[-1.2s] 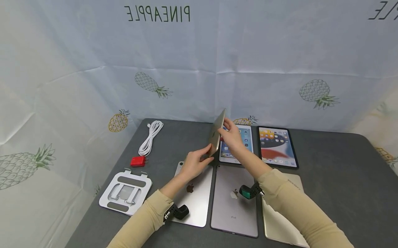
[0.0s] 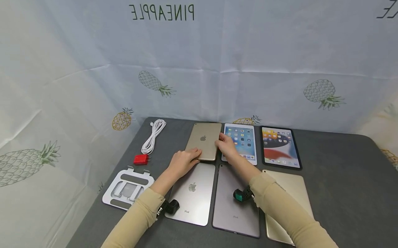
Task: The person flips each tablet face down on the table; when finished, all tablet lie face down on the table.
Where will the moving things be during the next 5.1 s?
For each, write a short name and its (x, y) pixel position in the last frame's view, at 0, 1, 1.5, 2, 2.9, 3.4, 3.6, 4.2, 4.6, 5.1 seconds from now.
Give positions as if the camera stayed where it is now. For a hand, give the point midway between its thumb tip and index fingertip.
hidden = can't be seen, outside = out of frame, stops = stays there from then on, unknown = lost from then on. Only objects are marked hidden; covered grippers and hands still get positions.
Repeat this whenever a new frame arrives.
small gold tablet with white front: (239, 143) (239, 143) (239, 143) (239, 143) (240, 143) (240, 142) (239, 140) (243, 140) (246, 140) (252, 142)
left hand: (200, 157) (199, 159) (205, 148) (224, 155) (225, 151) (225, 149) (226, 148) (235, 144) (243, 142) (254, 145)
right hand: (218, 137) (217, 141) (235, 143) (254, 147) (258, 151) (257, 151) (255, 151) (240, 129) (239, 122) (246, 124)

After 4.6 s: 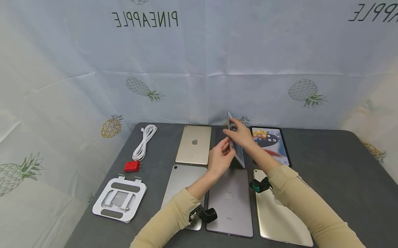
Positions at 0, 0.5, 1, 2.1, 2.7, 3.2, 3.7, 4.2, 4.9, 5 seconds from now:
small gold tablet with white front: (236, 141) (241, 142) (245, 139) (237, 137) (231, 142) (231, 142) (231, 144) stops
left hand: (232, 143) (243, 146) (249, 155) (234, 155) (227, 158) stops
right hand: (228, 124) (235, 126) (243, 124) (250, 127) (245, 134) (245, 136) (246, 138) stops

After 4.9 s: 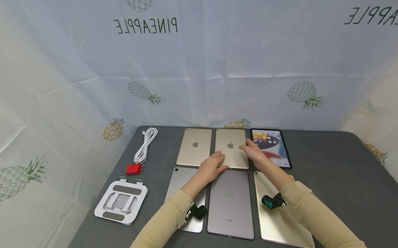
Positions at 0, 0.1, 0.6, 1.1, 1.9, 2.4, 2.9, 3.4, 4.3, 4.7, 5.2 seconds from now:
dark gray tablet with black bezel: (270, 148) (270, 148) (270, 148) (270, 148) (270, 148) (270, 148) (270, 147) (271, 148) (263, 143) stops
left hand: (228, 163) (228, 163) (236, 160) (249, 158) (260, 162) (265, 164) (262, 158) (256, 156) (258, 150) (261, 150) (262, 150)
right hand: (245, 143) (246, 143) (262, 139) (283, 144) (292, 159) (291, 161) (292, 160) (293, 159) (278, 159) (261, 136) (257, 132)

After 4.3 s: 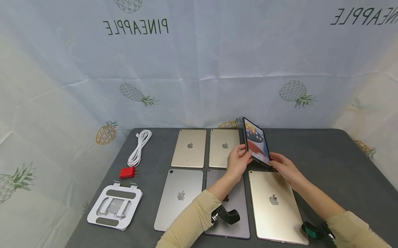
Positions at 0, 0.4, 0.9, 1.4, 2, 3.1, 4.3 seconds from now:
dark gray tablet with black bezel: (257, 142) (258, 143) (258, 144) (262, 143) (265, 141) (262, 144) hidden
left hand: (252, 150) (255, 149) (256, 149) (267, 154) (273, 158) (263, 161) unknown
right hand: (272, 158) (254, 135) (250, 131) (257, 129) (265, 126) (279, 135) unknown

